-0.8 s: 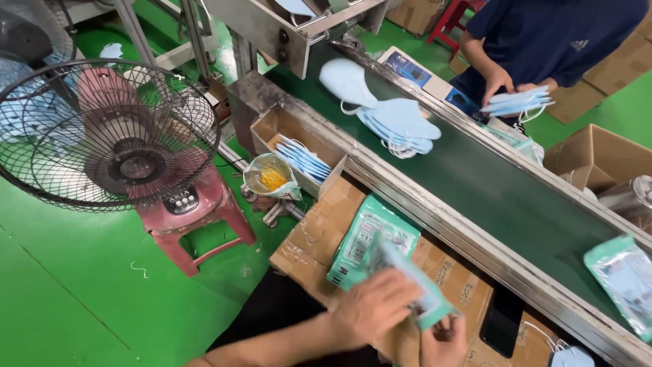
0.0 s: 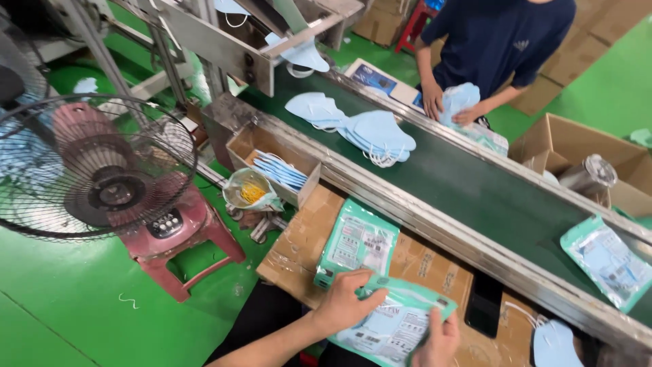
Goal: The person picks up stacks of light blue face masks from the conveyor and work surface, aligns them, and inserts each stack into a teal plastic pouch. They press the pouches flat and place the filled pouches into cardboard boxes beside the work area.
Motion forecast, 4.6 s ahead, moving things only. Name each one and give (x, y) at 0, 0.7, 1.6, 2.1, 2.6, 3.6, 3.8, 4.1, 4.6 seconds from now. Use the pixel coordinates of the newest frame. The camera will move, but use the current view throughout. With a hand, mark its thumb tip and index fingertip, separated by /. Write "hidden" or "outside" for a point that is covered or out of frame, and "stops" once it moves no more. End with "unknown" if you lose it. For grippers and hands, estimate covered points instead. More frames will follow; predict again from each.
teal pouch filled with masks: (392, 321) (376, 321) (413, 354) (405, 339) (612, 308) stops
stack of light blue face masks: (379, 136) (379, 136) (379, 136) (379, 136) (388, 131) (442, 343) (435, 345) (458, 361) (377, 316)
empty teal plastic pouch: (357, 243) (357, 243) (357, 243) (357, 243) (357, 243) (357, 243) (357, 243) (361, 263) (363, 263)
right hand: (433, 309)/(434, 301) (400, 323)/(403, 318) (390, 342)/(394, 335) outside/(436, 364) (516, 337)/(511, 327) (421, 351)/(473, 342) (435, 355)/(456, 339) outside/(469, 362) (393, 312)/(402, 304)

